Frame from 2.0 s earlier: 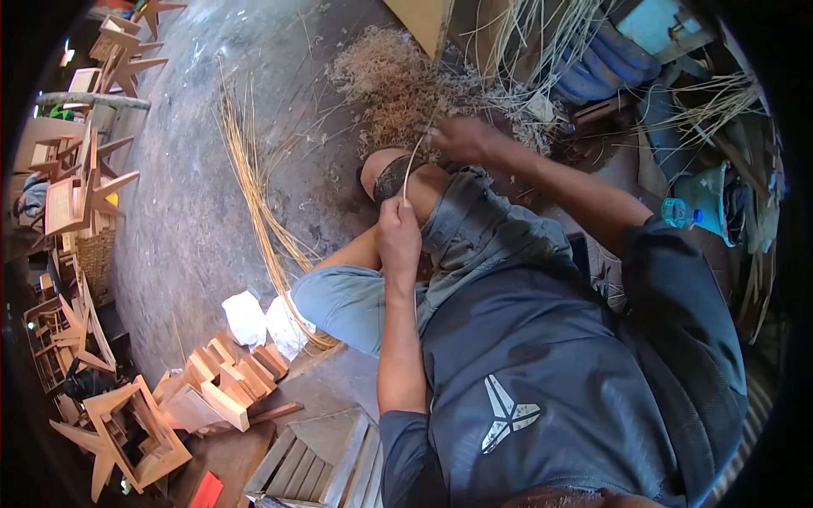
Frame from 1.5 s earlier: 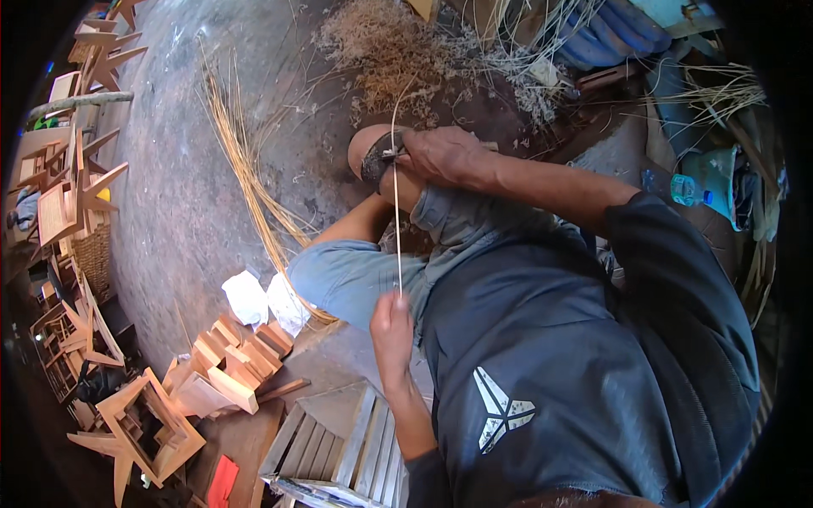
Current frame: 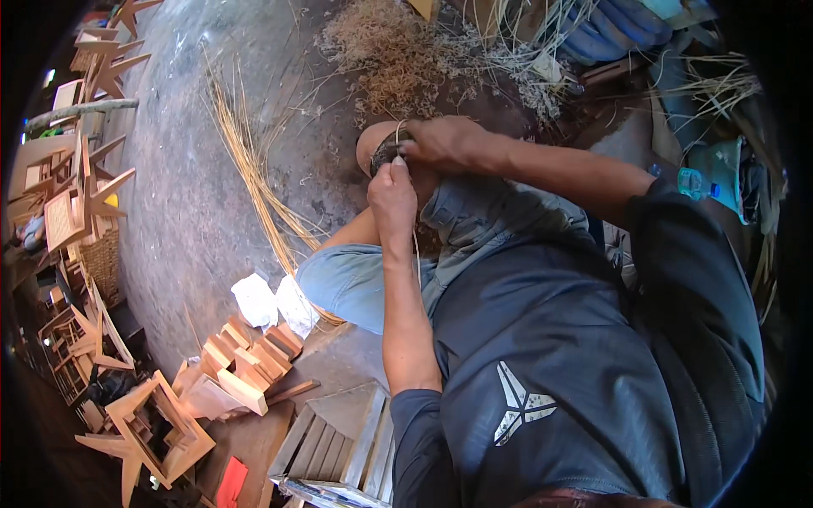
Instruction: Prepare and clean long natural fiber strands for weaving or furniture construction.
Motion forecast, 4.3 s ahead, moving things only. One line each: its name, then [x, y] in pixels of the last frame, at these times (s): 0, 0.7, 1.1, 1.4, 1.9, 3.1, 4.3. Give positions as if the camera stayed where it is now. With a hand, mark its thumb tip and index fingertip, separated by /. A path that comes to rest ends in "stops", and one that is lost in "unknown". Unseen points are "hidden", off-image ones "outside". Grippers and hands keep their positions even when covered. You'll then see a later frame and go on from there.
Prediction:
small knife: [404, 149] [400, 149] [408, 150] [409, 135] hidden [407, 135] [279, 261]
long pale rattan strand: [412, 222] [400, 228] [404, 184] [408, 215] [368, 201] [398, 230] [223, 319]
left hand: [399, 158]/[405, 176] [404, 362]/[401, 369] [407, 193]/[408, 207] [410, 326]/[415, 343] [379, 224]/[392, 221] [391, 361]/[398, 364] [203, 378]/[194, 352]
right hand: [409, 150]/[419, 135] [400, 155]/[415, 144] [411, 152]/[421, 147] [412, 140]/[420, 128] [430, 123]/[432, 121] [413, 138]/[429, 133] [279, 287]/[272, 272]

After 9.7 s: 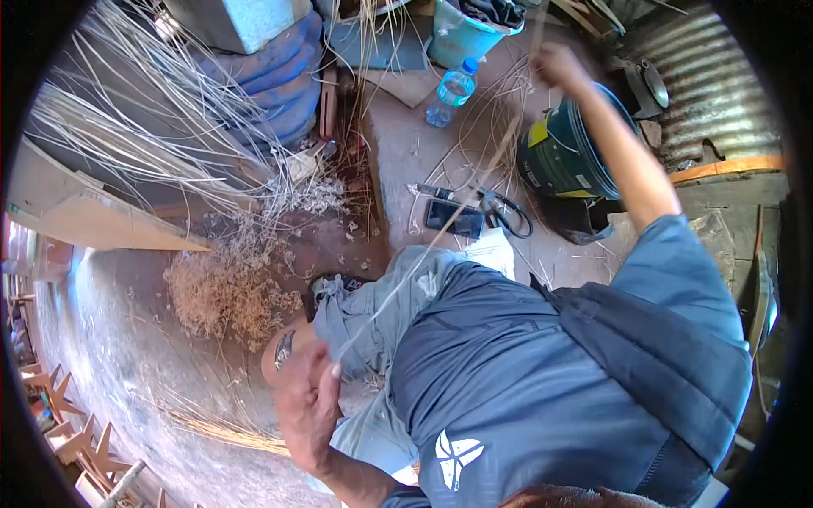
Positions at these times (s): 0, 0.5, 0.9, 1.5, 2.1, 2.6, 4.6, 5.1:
small knife: hidden hidden hidden [232, 380] [220, 428] [223, 422] hidden [263, 474]
thin rattan offcut: [445, 229] [487, 107] hidden hidden hidden hidden hidden hidden
long tan rattan strand: hidden hidden hidden hidden hidden hidden [274, 505] [274, 484]
left hand: [325, 360]/[317, 345] [277, 404]/[272, 403] [294, 441]/[291, 430] [347, 437]/[350, 435] [310, 454]/[313, 453] [263, 469]/[263, 467] outside [292, 492]/[290, 482]
right hand: [537, 59]/[532, 57] [446, 154]/[447, 151] [329, 256]/[332, 246] [238, 383]/[236, 377] [223, 430]/[219, 427] [230, 427]/[226, 418] unknown

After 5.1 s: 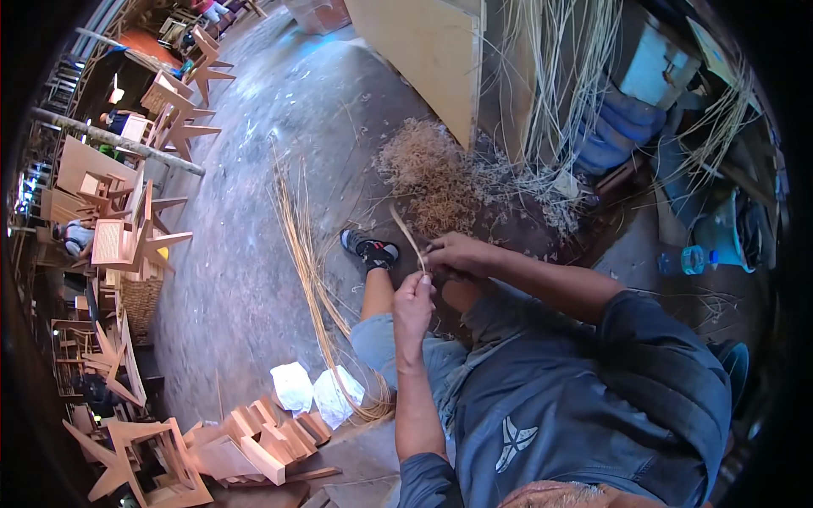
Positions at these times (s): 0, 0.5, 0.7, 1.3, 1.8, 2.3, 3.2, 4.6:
small knife: [433, 248] [446, 237] [476, 182] [463, 223] [454, 249] [452, 246] [450, 267] [456, 240]
long tan rattan strand: [420, 263] [438, 287] [448, 257] [448, 274] [447, 262] [455, 309] [450, 290] [460, 323]
left hand: [421, 283]/[426, 280] [435, 337]/[436, 339] [407, 370]/[413, 372] [447, 280]/[445, 284] [448, 273]/[449, 286] [454, 356]/[458, 373] [448, 301]/[450, 313] [435, 409]/[440, 421]
right hand: [425, 257]/[434, 266] [438, 248]/[444, 257] [464, 191]/[470, 202] [473, 239]/[475, 233] [462, 259]/[468, 253] [461, 251]/[463, 247] [463, 274]/[463, 267] [456, 249]/[463, 244]

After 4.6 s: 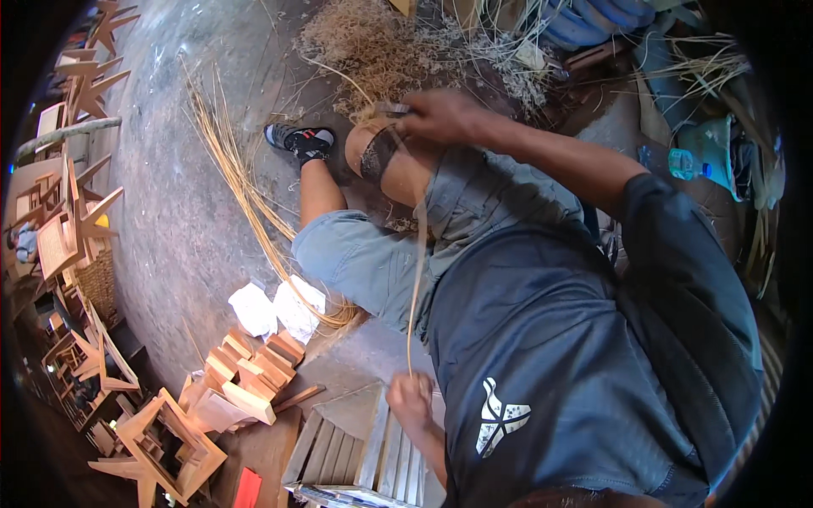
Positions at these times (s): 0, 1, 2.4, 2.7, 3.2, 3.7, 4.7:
small knife: [398, 110] [382, 163] [401, 147] [402, 108] [392, 147] [388, 160] [400, 90]
long tan rattan strand: [420, 235] [378, 244] [400, 199] [399, 207] [397, 227] [387, 240] [391, 210]
left hand: [406, 369]/[416, 383] [395, 380]/[392, 382] [402, 212]/[401, 227] [402, 223]/[408, 248] [406, 309]/[412, 327] [363, 243]/[363, 257] [388, 229]/[394, 243]
right hand: [399, 124]/[410, 115] [393, 168]/[400, 156] [406, 156]/[420, 147] [406, 120]/[418, 118] [403, 154]/[407, 141] [396, 167]/[407, 157] [404, 103]/[417, 102]

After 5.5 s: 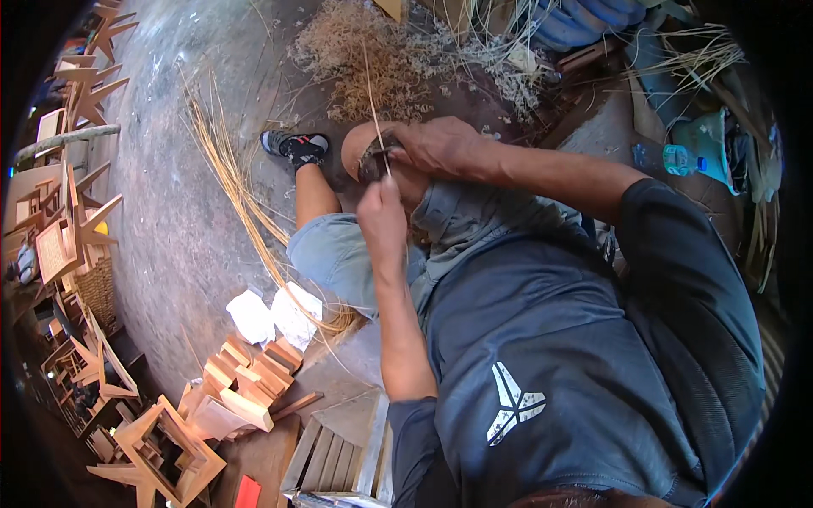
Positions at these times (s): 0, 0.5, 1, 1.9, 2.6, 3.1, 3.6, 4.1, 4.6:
small knife: [390, 151] [392, 146] [374, 138] [378, 143] [394, 137] [393, 134] [393, 132] [396, 122] [397, 110]
long tan rattan strand: [389, 175] [400, 250] [385, 241] [389, 234] [397, 215] [368, 216] [394, 236] [380, 208] [399, 228]
left hand: [390, 189]/[392, 203] [385, 269]/[385, 279] [393, 314]/[397, 332] [397, 322]/[397, 331] [399, 267]/[399, 283] [366, 236]/[380, 256] [396, 327]/[396, 341] [372, 208]/[382, 226] [399, 262]/[406, 281]
right hand: [398, 156]/[407, 140] [398, 151]/[411, 138] [388, 140]/[399, 128] [383, 149]/[396, 137] [399, 143]/[410, 130] [420, 87]/[429, 93] [399, 139]/[410, 128] [401, 129]/[416, 127] [401, 120]/[415, 114]

